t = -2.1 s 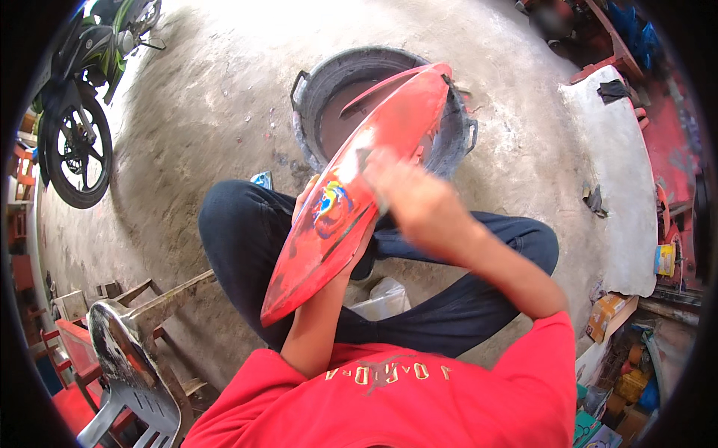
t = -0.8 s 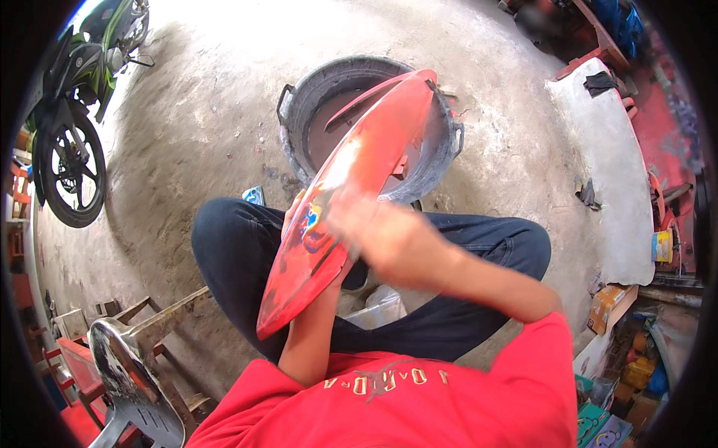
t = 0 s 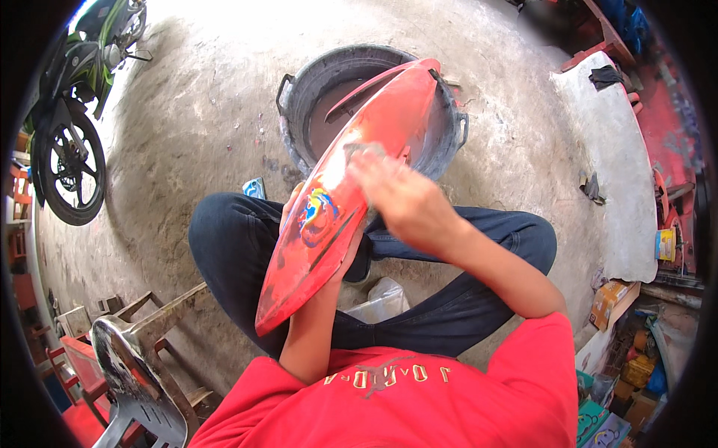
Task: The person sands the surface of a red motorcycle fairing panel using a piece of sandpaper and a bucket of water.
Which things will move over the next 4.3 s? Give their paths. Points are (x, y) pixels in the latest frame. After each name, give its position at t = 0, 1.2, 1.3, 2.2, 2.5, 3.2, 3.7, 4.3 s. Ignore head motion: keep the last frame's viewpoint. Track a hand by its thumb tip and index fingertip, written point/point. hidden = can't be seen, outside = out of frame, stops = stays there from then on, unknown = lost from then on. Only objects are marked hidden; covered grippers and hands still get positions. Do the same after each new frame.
small piece of sandpaper: (363, 156) (326, 220) (357, 178) (344, 197) (347, 195) (364, 154) (348, 186) (375, 139)
left hand: (328, 206)/(329, 181) (298, 191)/(319, 183) (297, 196)/(318, 181) (289, 198)/(322, 178) (290, 198)/(317, 177) (297, 200)/(314, 183) (297, 194)/(319, 181) (312, 199)/(329, 182)
right hand: (377, 199)/(354, 169) (349, 266)/(322, 242) (368, 218)/(351, 189) (360, 234)/(338, 204) (359, 243)/(338, 212) (373, 200)/(361, 168) (362, 232)/(346, 199) (381, 168)/(363, 141)

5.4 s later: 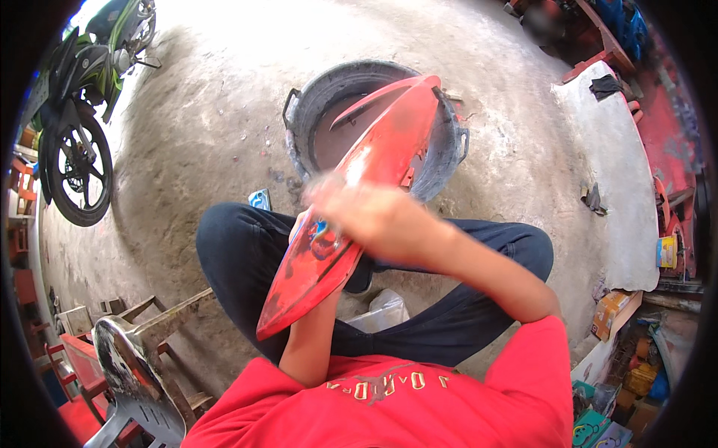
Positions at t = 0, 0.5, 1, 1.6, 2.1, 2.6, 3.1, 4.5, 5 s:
small piece of sandpaper: (321, 189) (326, 224) (334, 224) (327, 217) (334, 197) (345, 165) (333, 225) (373, 186) (368, 176)
left hand: (308, 208)/(328, 195) (300, 210)/(329, 188) (298, 214)/(328, 190) (301, 217)/(330, 188) (301, 219)/(327, 196) (320, 223)/(329, 214) (322, 204)/(341, 190) (311, 218)/(334, 191) (307, 218)/(337, 193)
right hand: (342, 226)/(317, 202) (353, 265)/(326, 244) (356, 263)/(331, 240) (344, 268)/(321, 240) (352, 236)/(331, 211) (338, 249)/(316, 223) (352, 264)/(333, 236) (376, 230)/(361, 195) (372, 216)/(357, 182)

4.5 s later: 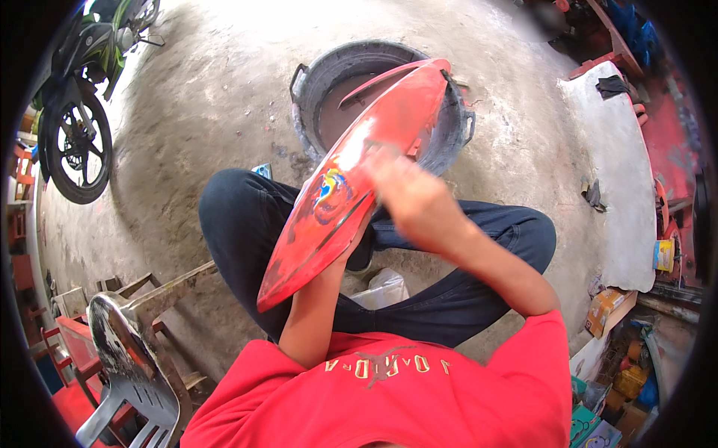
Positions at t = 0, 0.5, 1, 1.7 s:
small piece of sandpaper: (380, 157) (375, 147) (336, 160) (364, 109)
right hand: (382, 201)/(368, 166) (378, 187)/(364, 152) (366, 186)/(339, 157) (363, 166)/(347, 138)

